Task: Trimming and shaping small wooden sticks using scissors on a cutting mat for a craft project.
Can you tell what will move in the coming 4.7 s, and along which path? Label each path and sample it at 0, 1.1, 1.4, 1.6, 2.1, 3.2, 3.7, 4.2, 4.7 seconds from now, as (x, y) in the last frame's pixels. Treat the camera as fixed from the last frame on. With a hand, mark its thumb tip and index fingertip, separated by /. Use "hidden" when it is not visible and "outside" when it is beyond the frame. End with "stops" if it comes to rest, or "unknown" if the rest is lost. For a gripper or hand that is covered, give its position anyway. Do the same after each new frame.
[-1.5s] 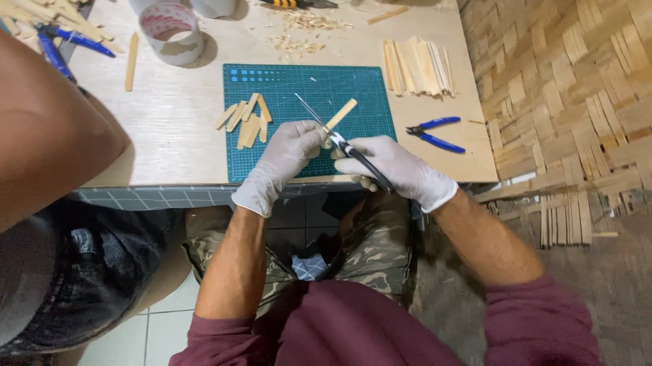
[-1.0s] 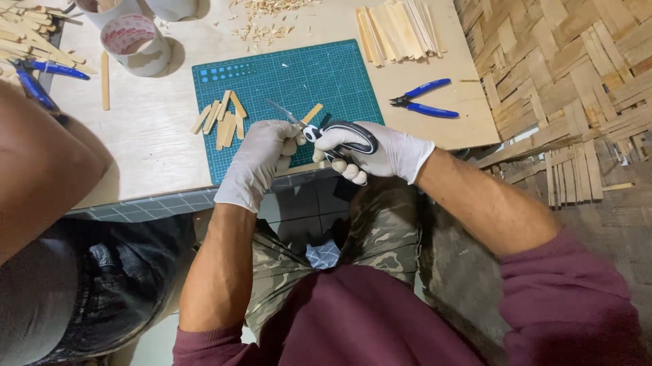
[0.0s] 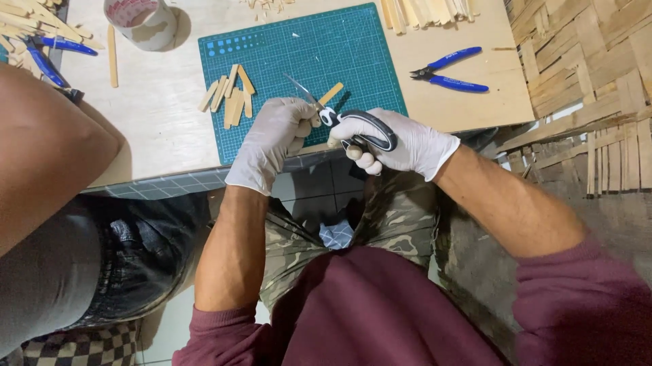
black and white scissors: (336, 120) (330, 31) stops
wooden craft stick: (327, 98) (277, 78) (276, 79) (274, 80) (264, 83) (282, 77) (298, 85) stops
short wooden stick piece: hidden outside (256, 7) (260, 17) (269, 41) (295, 86) hidden hidden hidden
left hand: (312, 111)/(307, 119) (290, 85)/(288, 80) (287, 84)/(280, 79) (286, 84)/(276, 80) (281, 89)/(266, 82) (297, 85)/(282, 75) (309, 90)/(295, 86) (303, 91)/(298, 81) (305, 97)/(301, 83)
right hand: (331, 131)/(339, 142) (279, 7)/outside (254, 2)/outside (256, 10)/(259, 1) (277, 32)/(268, 20) (303, 96)/(292, 87) (300, 93)/(301, 79) (296, 83)/(301, 79) (299, 86)/(301, 76)

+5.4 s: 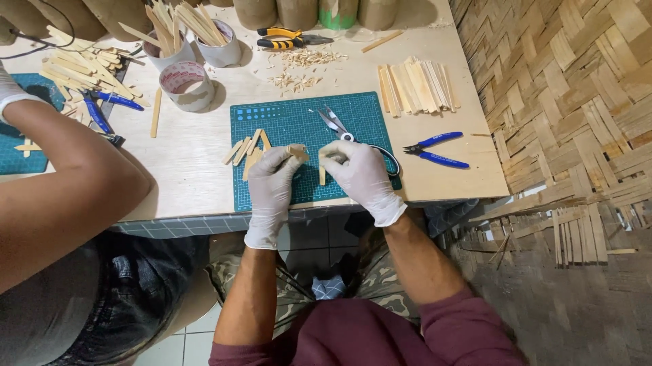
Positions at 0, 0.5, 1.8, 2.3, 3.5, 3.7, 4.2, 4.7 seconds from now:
black and white scissors: (347, 138) (347, 138) (347, 138) (346, 155) (356, 242) (337, 252) (322, 250) (327, 248)
wooden craft stick: (298, 154) (308, 147) (315, 147) (311, 157) (307, 224) (305, 226) (300, 233) (303, 235)
short wooden stick piece: (322, 173) (308, 173) stops
left hand: (305, 157)/(302, 152) (318, 153)/(315, 148) (321, 150)/(324, 148) (306, 150)/(316, 150) (303, 228)/(316, 227) (303, 229)/(314, 234) (305, 231)/(317, 239) (307, 232)/(315, 241)
right hand: (322, 161)/(320, 152) (309, 154)/(309, 144) (317, 140)/(314, 137) (365, 170)/(369, 154) (366, 279)/(355, 232) (344, 289)/(339, 236) (322, 282)/(324, 227) (325, 275)/(328, 226)

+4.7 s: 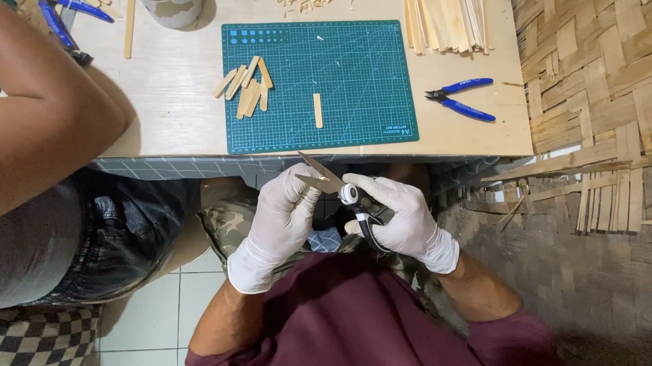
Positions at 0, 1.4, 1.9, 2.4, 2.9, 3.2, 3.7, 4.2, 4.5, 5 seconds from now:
black and white scissors: (352, 200) (357, 203) (357, 198) (358, 193) (385, 103) (381, 72) stops
wooden craft stick: (319, 182) (330, 192) (331, 187) (328, 180) (324, 155) (288, 111) (260, 72) hidden hidden hidden
short wooden stick piece: (318, 111) (318, 111) (318, 111) (318, 111) (318, 111) (318, 111) (318, 111) (319, 100) (318, 92) (319, 83)
left hand: (325, 179)/(333, 190) (338, 191)/(343, 205) (335, 186)/(343, 200) (334, 181)/(344, 196) (322, 159)/(334, 158) (284, 116)/(293, 115) (266, 81)/(246, 44) (325, 86)/(319, 71) (329, 83)/(330, 72) (329, 88)/(325, 62)
right hand: (339, 228)/(345, 174) (339, 225)/(349, 187) (333, 225)/(346, 184) (340, 214)/(349, 182) (374, 148)/(387, 100) (372, 104)/(391, 70) (314, 119)/(319, 79) (327, 99)/(322, 61) (433, 21)/(431, 15) (442, 16)/(441, 18)

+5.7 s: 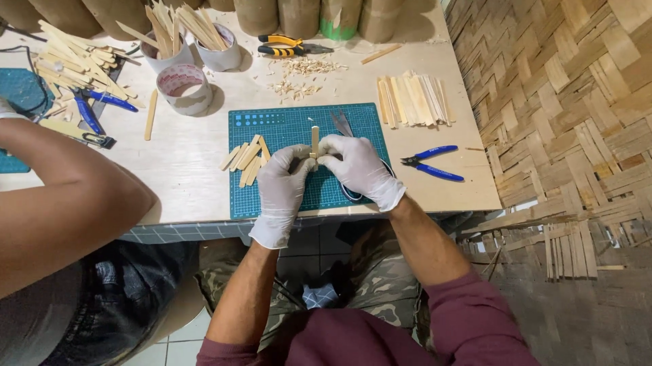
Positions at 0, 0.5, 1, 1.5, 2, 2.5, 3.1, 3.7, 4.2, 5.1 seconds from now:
black and white scissors: (348, 134) (348, 134) (348, 134) (348, 134) (348, 134) (348, 134) (348, 134) (356, 155) (353, 152) (392, 240)
short wooden stick piece: hidden hidden hidden hidden hidden hidden (327, 190) (298, 175) (295, 181) hidden
long wooden craft stick: (315, 144) (312, 146) (300, 144) (316, 149) (286, 151) (293, 161) (315, 170) (285, 146) (284, 144) (327, 168)
left hand: (317, 161)/(311, 151) (317, 161)/(310, 154) (310, 159)/(310, 152) (316, 163)/(316, 156) (303, 160)/(297, 163) (313, 175)/(310, 173) (320, 193)/(326, 178) (286, 156)/(295, 149) (284, 155)/(294, 152) (315, 183)/(321, 188)
right hand: (324, 160)/(317, 154) (321, 161)/(316, 157) (313, 167)/(314, 161) (308, 164)/(320, 171) (313, 182)/(312, 173) (323, 188)/(321, 189) (331, 201)/(330, 210) (357, 181)/(369, 168) (358, 180)/(367, 152) (394, 283)/(379, 236)

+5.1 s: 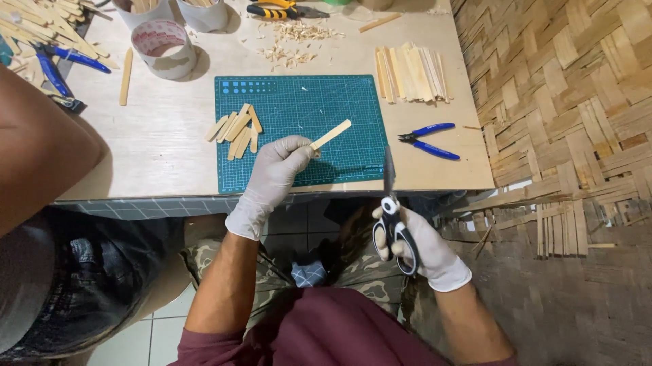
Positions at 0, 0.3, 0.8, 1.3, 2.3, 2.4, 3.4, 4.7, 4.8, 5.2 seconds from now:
black and white scissors: (391, 213) (363, 205) (341, 174) (335, 169) (345, 163) (345, 161) (347, 155) (368, 107) stops
long wooden craft stick: (327, 137) (323, 128) (329, 134) (329, 134) (334, 131) (335, 130) (338, 139) (310, 121) stops
left hand: (313, 152)/(319, 158) (307, 147)/(315, 152) (313, 150)/(320, 156) (313, 150)/(322, 155) (319, 147)/(324, 148) (321, 148)/(325, 151) (318, 145)/(322, 152) (322, 129)/(315, 123) (320, 130)/(313, 124) (315, 128)/(305, 123)
right hand: (392, 256)/(376, 211) (360, 237)/(355, 196) (337, 198)/(335, 176) (333, 189)/(331, 178) (334, 179)/(340, 184) (334, 178)/(339, 185) (336, 168)/(336, 178) (331, 93)/(333, 90) (332, 93)/(331, 95) (321, 110)/(313, 103)

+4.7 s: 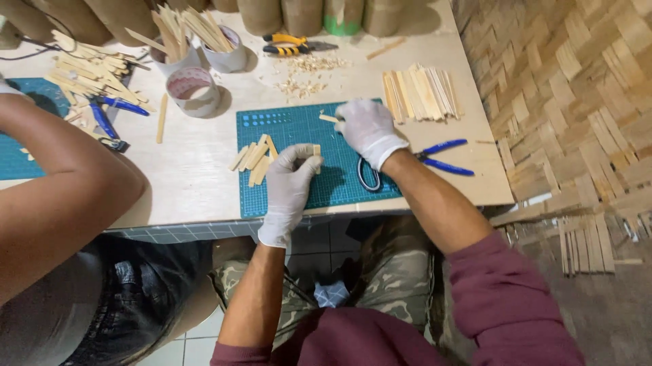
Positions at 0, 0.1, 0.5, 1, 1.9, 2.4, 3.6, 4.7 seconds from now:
long wooden craft stick: (317, 151) (316, 152) (314, 152) (314, 151) (313, 148) (301, 144) (287, 149) (290, 148)
short wooden stick offcut: (329, 119) (329, 120) (318, 128) (321, 149) hidden hidden hidden hidden
left hand: (328, 159)/(322, 153) (327, 159)/(320, 154) (323, 157)/(314, 152) (322, 157)/(314, 151) (318, 155)/(312, 152) (313, 149)/(301, 143) (289, 146)/(282, 141) (281, 142)/(282, 138)
right hand: (338, 122)/(340, 119) (339, 122)/(339, 123) (328, 140)/(320, 134) (326, 155)/(320, 154) (324, 152)/(315, 150) (313, 155)/(309, 148) (319, 145)/(311, 138) (301, 156)/(299, 148)

